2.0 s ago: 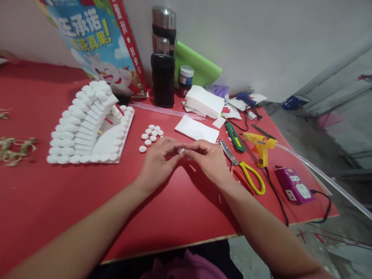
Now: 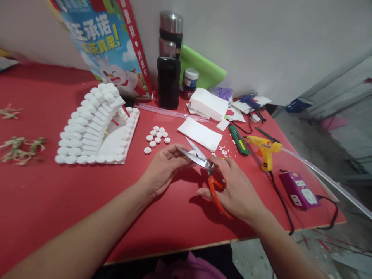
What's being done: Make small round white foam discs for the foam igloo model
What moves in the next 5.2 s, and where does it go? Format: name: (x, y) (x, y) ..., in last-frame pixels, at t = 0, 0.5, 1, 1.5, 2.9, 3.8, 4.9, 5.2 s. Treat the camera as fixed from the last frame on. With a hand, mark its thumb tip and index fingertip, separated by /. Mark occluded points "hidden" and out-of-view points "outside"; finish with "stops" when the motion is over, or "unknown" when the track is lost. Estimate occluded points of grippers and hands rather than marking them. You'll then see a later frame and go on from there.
scissors with red and yellow handles: (211, 172) (211, 172) (212, 173) (211, 172) (213, 173) (237, 170) (245, 166) (240, 163)
left hand: (196, 158)/(188, 151) (197, 158)/(190, 154) (196, 158)/(192, 155) (197, 159)/(192, 156) (197, 162)/(197, 157) (194, 158)/(195, 155) (194, 157)/(193, 150) (196, 159)/(192, 154)
right hand: (198, 186)/(207, 165) (199, 184)/(208, 168) (197, 186)/(205, 166) (198, 184)/(206, 170) (199, 187)/(210, 164) (228, 173)/(234, 169) (238, 170)/(245, 161) (240, 169)/(244, 163)

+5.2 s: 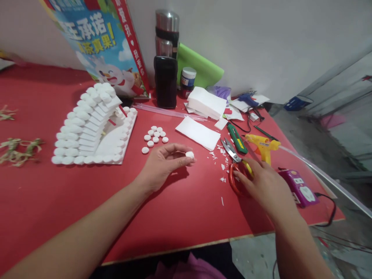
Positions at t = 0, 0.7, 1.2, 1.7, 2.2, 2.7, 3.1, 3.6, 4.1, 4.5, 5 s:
scissors with red and yellow handles: (238, 161) (247, 164) stops
left hand: (193, 158)/(190, 153) (190, 160)/(193, 153) (190, 159)/(192, 151) (192, 163)/(197, 152) (161, 135)/(166, 125) (165, 145)/(169, 145) (166, 143)/(168, 144) (168, 144)/(180, 138) (175, 149)/(185, 142) (178, 153)/(186, 150) (180, 153)/(186, 152)
right hand: (239, 168)/(242, 162) (187, 156)/(190, 163) (190, 152)/(192, 163) (186, 158)/(197, 164) (207, 141)/(208, 140) (171, 173)/(176, 146) (198, 180)/(210, 155) (203, 180)/(204, 155) (206, 140)/(208, 134) (211, 138)/(208, 140) (211, 141)/(209, 142)

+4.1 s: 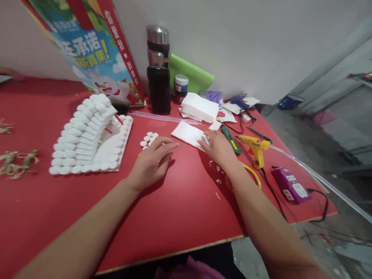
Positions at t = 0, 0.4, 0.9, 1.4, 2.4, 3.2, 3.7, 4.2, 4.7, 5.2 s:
thin white sheet: (190, 135) (189, 135) (190, 133) (188, 137) (199, 137) (193, 164) (197, 164) (195, 170) (196, 170) (195, 167)
left hand: (170, 154)/(179, 146) (173, 158)/(180, 154) (174, 158)/(180, 156) (174, 158)/(180, 157) (173, 150)/(166, 130) (180, 157)/(178, 151) (172, 154)/(176, 148) (177, 148)/(181, 162) (182, 154)/(179, 165) (182, 156)/(181, 158)
right hand: (201, 143)/(203, 137) (205, 141)/(203, 143) (205, 144)/(204, 145) (200, 140)/(201, 142) (211, 137)/(210, 142) (189, 157)/(184, 151) (196, 153)/(189, 148) (196, 157)/(188, 156) (196, 155)/(189, 155) (186, 160)/(186, 155)

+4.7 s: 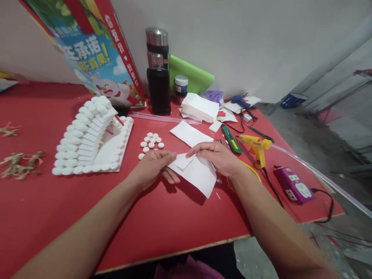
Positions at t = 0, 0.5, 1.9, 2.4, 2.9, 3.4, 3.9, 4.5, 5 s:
thin white sheet: (195, 170) (194, 167) (192, 167) (197, 173) (194, 169) (194, 156) (209, 182) (210, 181) (213, 179)
left hand: (183, 155)/(179, 166) (182, 157)/(181, 159) (177, 160)/(178, 161) (183, 162)/(181, 162) (180, 156)/(181, 156) (174, 155)/(176, 152) (188, 170)/(185, 170) (186, 165)/(182, 163) (181, 162)/(181, 166)
right hand: (196, 156)/(189, 155) (187, 160)/(186, 155) (201, 158)/(202, 157) (187, 158)/(185, 159) (188, 160)/(182, 159) (210, 152)/(197, 149) (192, 154)/(186, 157) (180, 167)/(187, 172) (184, 164)/(186, 171)

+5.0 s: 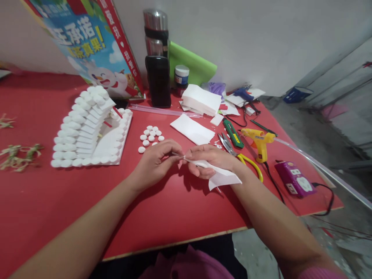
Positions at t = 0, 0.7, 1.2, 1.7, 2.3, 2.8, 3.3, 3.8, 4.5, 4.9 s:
thin white sheet: (214, 172) (207, 172) (209, 183) (210, 180) (210, 183) (207, 182) (200, 174) (193, 175) (195, 173) (197, 171)
left hand: (181, 155)/(182, 159) (186, 155)/(181, 152) (182, 156)/(180, 157) (182, 160)/(184, 162) (186, 153)/(180, 155) (184, 153)/(180, 153) (177, 150)/(178, 154) (178, 151)/(178, 155) (181, 149)/(179, 151) (182, 149)/(182, 153)
right hand: (185, 157)/(187, 164) (185, 156)/(189, 159) (183, 158)/(188, 161) (188, 157)/(189, 161) (188, 156)/(190, 161) (185, 157)/(187, 160) (180, 150)/(184, 154) (176, 151)/(185, 155) (180, 148)/(185, 153) (180, 147)/(185, 152)

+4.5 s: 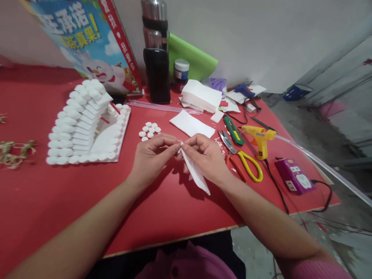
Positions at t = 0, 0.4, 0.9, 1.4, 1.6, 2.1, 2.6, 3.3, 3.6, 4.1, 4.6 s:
left hand: (181, 146)/(179, 148) (182, 146)/(182, 150) (181, 148)/(184, 155) (179, 152)/(185, 151) (181, 150)/(187, 151) (181, 147)/(184, 150) (181, 149)/(183, 151) stops
right hand: (180, 144)/(185, 150) (180, 144)/(185, 149) (180, 148)/(188, 152) (182, 148)/(186, 154) (181, 147)/(188, 152) (183, 149)/(184, 151) (181, 149)/(184, 150) (185, 138)/(182, 152) (183, 148)/(185, 151) (183, 151)/(185, 152) (180, 152)/(186, 151)

